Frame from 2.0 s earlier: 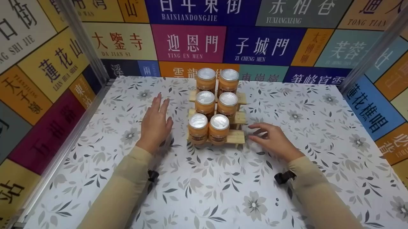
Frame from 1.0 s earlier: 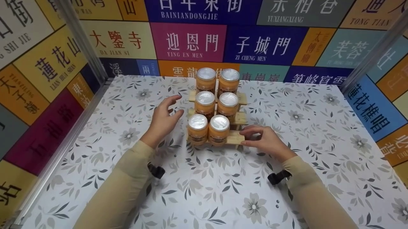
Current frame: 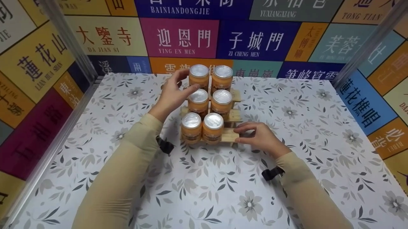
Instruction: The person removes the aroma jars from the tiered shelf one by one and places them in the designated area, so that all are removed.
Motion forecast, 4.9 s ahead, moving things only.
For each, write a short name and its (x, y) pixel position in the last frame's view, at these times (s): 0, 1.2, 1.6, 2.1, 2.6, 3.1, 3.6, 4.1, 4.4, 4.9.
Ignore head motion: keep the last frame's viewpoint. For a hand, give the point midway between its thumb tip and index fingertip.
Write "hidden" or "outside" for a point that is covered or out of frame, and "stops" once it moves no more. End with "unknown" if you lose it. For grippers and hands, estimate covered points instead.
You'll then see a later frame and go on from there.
orange jar with silver lid: (199, 76) (187, 76) (172, 84) (165, 100) (166, 108) (167, 110) stops
left hand: (199, 74) (191, 69) (174, 75) (167, 92) (170, 101) (169, 102) (171, 94) (187, 77) (199, 72) (216, 72)

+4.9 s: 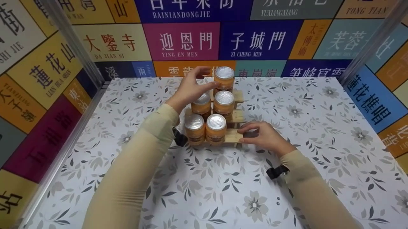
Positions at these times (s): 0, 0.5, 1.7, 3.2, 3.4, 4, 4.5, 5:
orange jar with silver lid: (224, 79) (224, 79) (213, 74) (168, 116) (168, 120) (169, 128) stops
left hand: (218, 73) (227, 73) (216, 65) (170, 107) (169, 113) (170, 121) (171, 120) (177, 104)

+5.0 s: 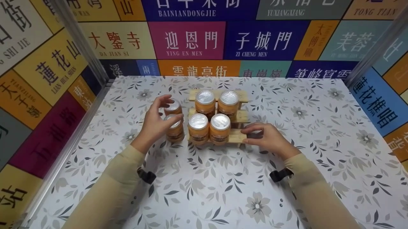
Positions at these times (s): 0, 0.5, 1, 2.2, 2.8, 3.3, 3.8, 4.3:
orange jar with silver lid: (205, 102) (205, 102) (205, 103) (203, 100) (181, 93) (154, 91) (148, 100) (154, 108)
left hand: (181, 103) (199, 96) (208, 97) (206, 92) (183, 84) (155, 81) (149, 91) (155, 101)

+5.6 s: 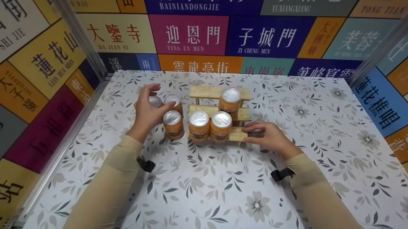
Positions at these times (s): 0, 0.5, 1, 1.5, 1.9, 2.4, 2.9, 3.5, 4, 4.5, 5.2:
orange jar with silver lid: (229, 102) (229, 102) (229, 102) (229, 102) (230, 101) (231, 99) (217, 89) (181, 89) (155, 98) (150, 107) (151, 123)
left hand: (171, 91) (198, 93) (221, 94) (228, 92) (234, 94) (235, 93) (221, 79) (184, 78) (157, 87) (151, 97) (153, 115)

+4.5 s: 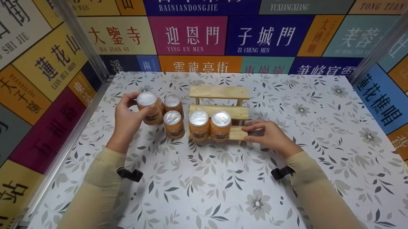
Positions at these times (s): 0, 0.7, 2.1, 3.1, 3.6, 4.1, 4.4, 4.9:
orange jar with silver lid: (150, 107) (152, 123) stops
orange jar with silver lid: (199, 125) (199, 125) (199, 125) (198, 125) (199, 126) (194, 121) (185, 116) (160, 102)
left hand: (151, 98) (153, 115) (186, 109) (203, 117) (203, 117) (198, 113) (188, 107) (162, 92)

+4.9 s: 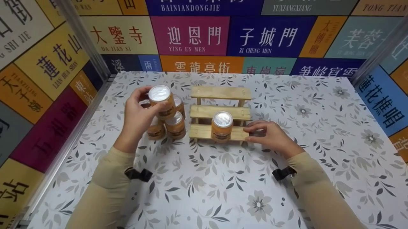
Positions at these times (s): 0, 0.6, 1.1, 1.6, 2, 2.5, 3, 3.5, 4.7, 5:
orange jar with silver lid: (163, 102) (131, 91) (135, 103) (136, 108) stops
left hand: (164, 92) (133, 82) (137, 94) (137, 100) (136, 99) (147, 92) (175, 100) (200, 112) (227, 119) (227, 118)

